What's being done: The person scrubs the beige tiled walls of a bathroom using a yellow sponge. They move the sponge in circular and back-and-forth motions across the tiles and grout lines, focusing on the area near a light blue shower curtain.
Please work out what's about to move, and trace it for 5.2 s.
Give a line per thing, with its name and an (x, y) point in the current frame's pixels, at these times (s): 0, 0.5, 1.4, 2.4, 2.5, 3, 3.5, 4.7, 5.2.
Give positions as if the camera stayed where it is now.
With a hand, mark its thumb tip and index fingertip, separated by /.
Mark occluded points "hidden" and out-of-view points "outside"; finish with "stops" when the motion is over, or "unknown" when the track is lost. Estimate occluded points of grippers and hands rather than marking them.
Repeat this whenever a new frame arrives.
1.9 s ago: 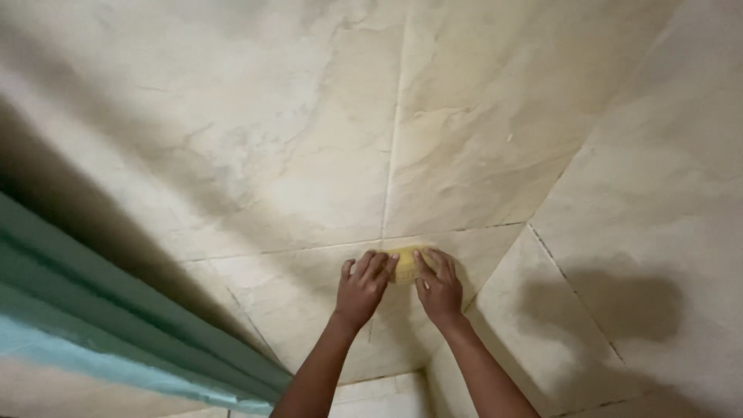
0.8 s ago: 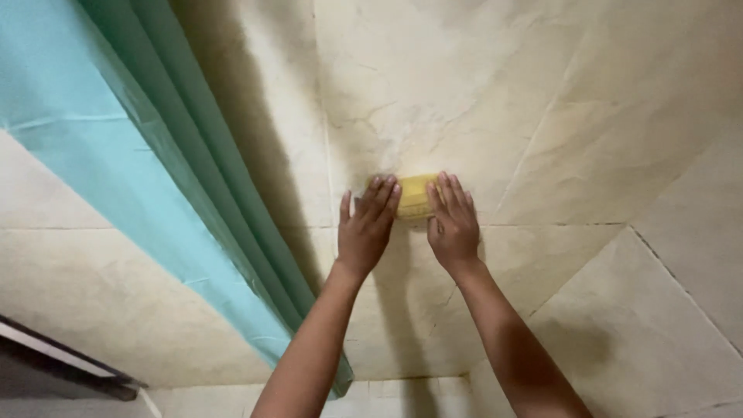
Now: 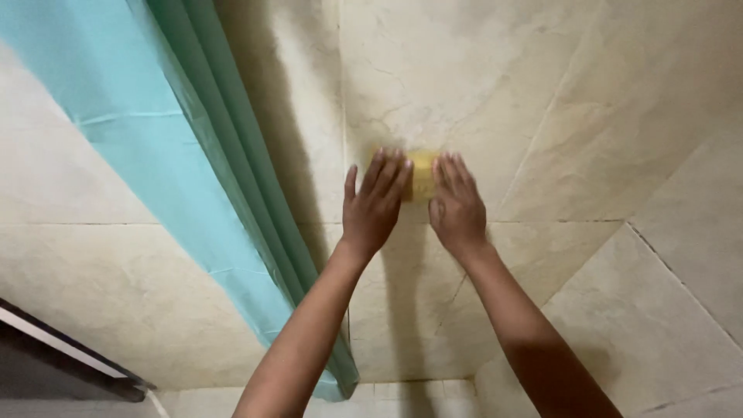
yellow sponge: (418, 175) (410, 201) (398, 196) (396, 215) (398, 216) (415, 171) (411, 191) (474, 151) (467, 198)
left hand: (394, 187)/(405, 160) (390, 209)/(397, 190) (378, 206)/(385, 183) (380, 226)/(384, 206) (379, 228)/(385, 207) (393, 187)/(397, 157) (394, 204)/(397, 180) (457, 165)/(462, 140) (450, 210)/(459, 191)
right hand: (438, 196)/(434, 160) (427, 213)/(422, 191) (424, 211)/(415, 181) (419, 224)/(409, 205) (421, 228)/(410, 206) (441, 185)/(433, 155) (429, 200)/(425, 183) (493, 167)/(489, 141) (481, 212)/(480, 192)

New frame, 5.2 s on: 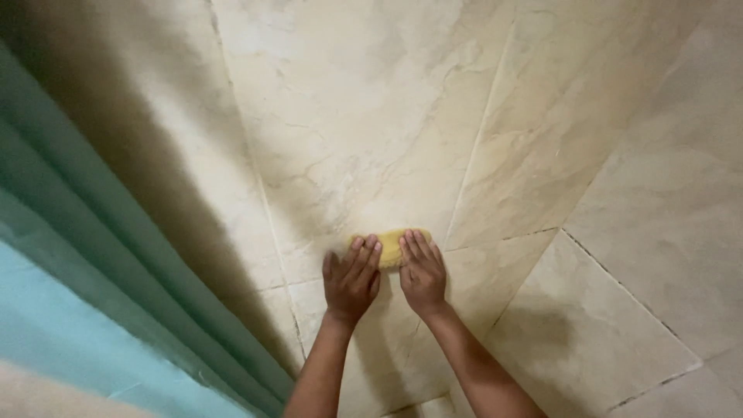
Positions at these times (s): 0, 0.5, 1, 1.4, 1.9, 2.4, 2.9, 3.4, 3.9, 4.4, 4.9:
yellow sponge: (390, 247) (382, 297) (335, 354) (341, 341) (374, 245) (378, 255) (369, 292) (343, 294) (330, 303) (328, 329) (349, 334)
left hand: (374, 263)/(378, 244) (361, 314)/(369, 293) (312, 374)/(321, 347) (325, 359)/(326, 337) (352, 269)/(361, 235) (365, 274)/(371, 246) (352, 314)/(362, 288) (327, 326)/(331, 290) (311, 323)/(312, 294) (311, 346)/(314, 320) (334, 355)/(341, 329)
right hand: (407, 257)/(402, 238) (392, 312)/(392, 286) (356, 366)/(346, 344) (364, 345)/(351, 330) (394, 264)/(384, 239) (400, 271)/(390, 243) (386, 308)/(377, 282) (368, 310)/(354, 281) (351, 315)/(338, 289) (347, 341)/(337, 318) (372, 346)/(361, 327)

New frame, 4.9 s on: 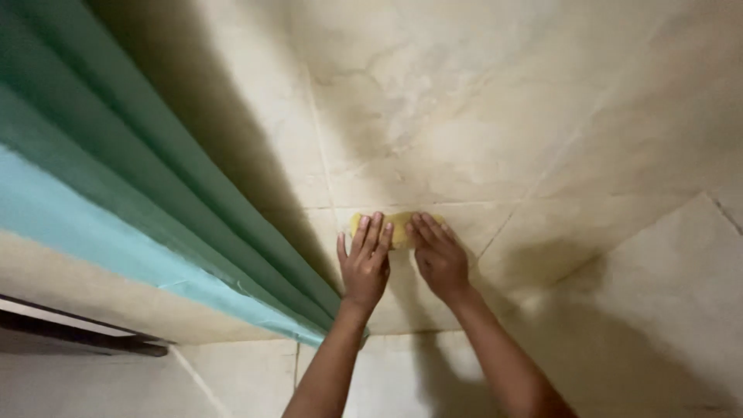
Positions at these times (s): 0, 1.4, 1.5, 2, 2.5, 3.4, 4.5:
yellow sponge: (398, 230) (429, 246) (427, 247) (422, 240) (418, 238) (434, 238) (442, 231)
left hand: (383, 247)/(390, 224) (404, 262)/(418, 240) (406, 265)/(417, 244) (402, 257)/(411, 237) (404, 260)/(405, 236) (414, 270)/(415, 240) (438, 255)/(417, 222)
right hand: (420, 243)/(410, 224) (450, 258)/(442, 247) (447, 257)/(438, 246) (443, 255)/(433, 243) (441, 252)/(427, 236) (460, 254)/(446, 227) (469, 253)/(458, 219)

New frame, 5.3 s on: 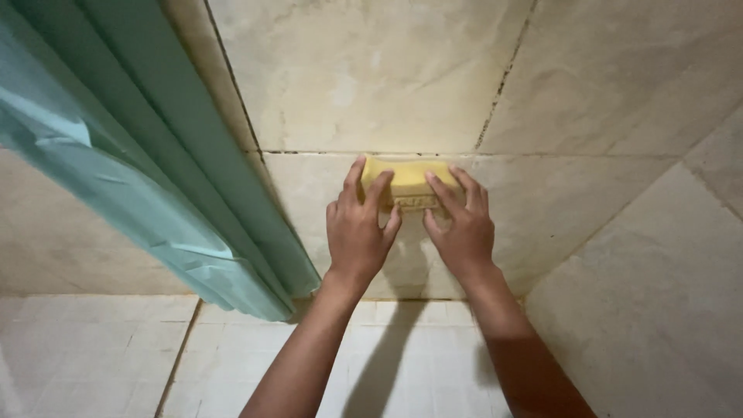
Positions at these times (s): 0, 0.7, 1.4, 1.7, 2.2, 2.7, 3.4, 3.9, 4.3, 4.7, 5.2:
yellow sponge: (410, 185) (419, 196) (423, 190) (407, 197) (372, 211) (343, 206) (355, 212) (425, 198) (439, 185) (438, 189) (441, 205)
left hand: (397, 211)/(388, 173) (409, 225)/(399, 180) (405, 219)/(400, 174) (391, 225)/(386, 182) (354, 233)/(351, 197) (331, 229)/(327, 194) (349, 238)/(337, 205) (406, 220)/(410, 190) (419, 211)/(425, 181) (418, 211)/(426, 183) (422, 225)/(430, 198)
right hand: (427, 215)/(427, 175) (439, 223)/(435, 181) (442, 217)/(436, 176) (430, 222)/(424, 182) (395, 235)/(384, 198) (372, 225)/(359, 196) (386, 226)/(368, 199) (447, 220)/(443, 187) (460, 211)/(461, 176) (461, 213)/(460, 182) (460, 226)/(458, 197)

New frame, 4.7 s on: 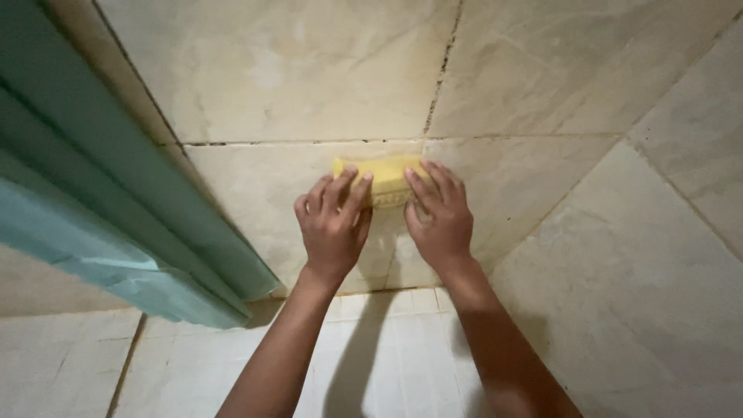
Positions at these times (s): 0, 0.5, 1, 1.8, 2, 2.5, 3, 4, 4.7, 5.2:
yellow sponge: (384, 181) (391, 196) (396, 190) (343, 178) (317, 205) (304, 206) (274, 185) (348, 196) (428, 187) (394, 190)
left hand: (367, 207)/(369, 176) (373, 220)/(377, 191) (374, 210)/(380, 181) (326, 211)/(320, 173) (302, 224)/(294, 196) (293, 228)/(281, 197) (259, 212)/(243, 177) (341, 230)/(325, 193) (411, 211)/(410, 178) (391, 220)/(370, 183)
right hand: (412, 204)/(406, 170) (414, 216)/(407, 186) (414, 212)/(412, 180) (373, 206)/(361, 167) (349, 227)/(331, 194) (336, 230)/(318, 196) (313, 212)/(291, 177) (379, 214)/(365, 184) (450, 210)/(450, 176) (420, 210)/(419, 175)

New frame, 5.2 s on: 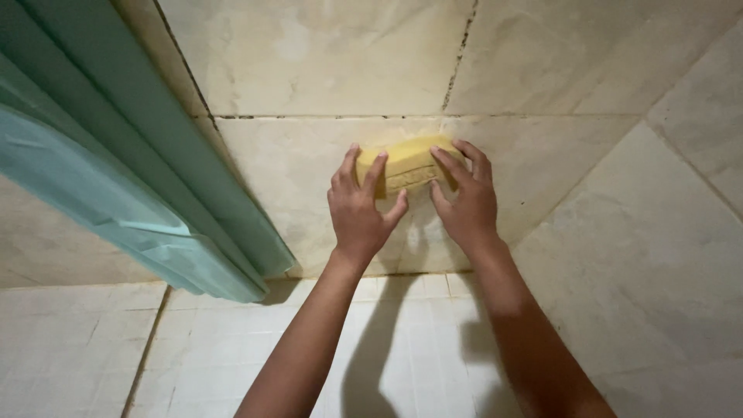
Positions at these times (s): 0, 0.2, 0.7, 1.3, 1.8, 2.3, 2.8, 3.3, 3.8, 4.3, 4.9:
yellow sponge: (407, 164) (389, 165) (344, 154) (332, 162) (338, 159) (376, 164) (403, 155) (413, 150) (407, 144) (409, 149) (423, 137)
left hand: (402, 195)/(384, 153) (385, 186)/(352, 143) (340, 177)/(287, 139) (326, 182)/(295, 154) (335, 178)/(303, 151) (366, 185)/(345, 156) (390, 178)/(377, 149) (399, 172)/(388, 146) (395, 166)/(383, 141) (396, 168)/(386, 146) (410, 158)/(399, 133)
right hand: (432, 186)/(434, 149) (419, 183)/(427, 145) (373, 173)/(378, 130) (359, 174)/(359, 142) (369, 172)/(373, 139) (402, 180)/(410, 149) (430, 173)/(437, 141) (438, 168)/(445, 135) (434, 163)/(440, 131) (435, 167)/(440, 134) (453, 151)/(463, 119)

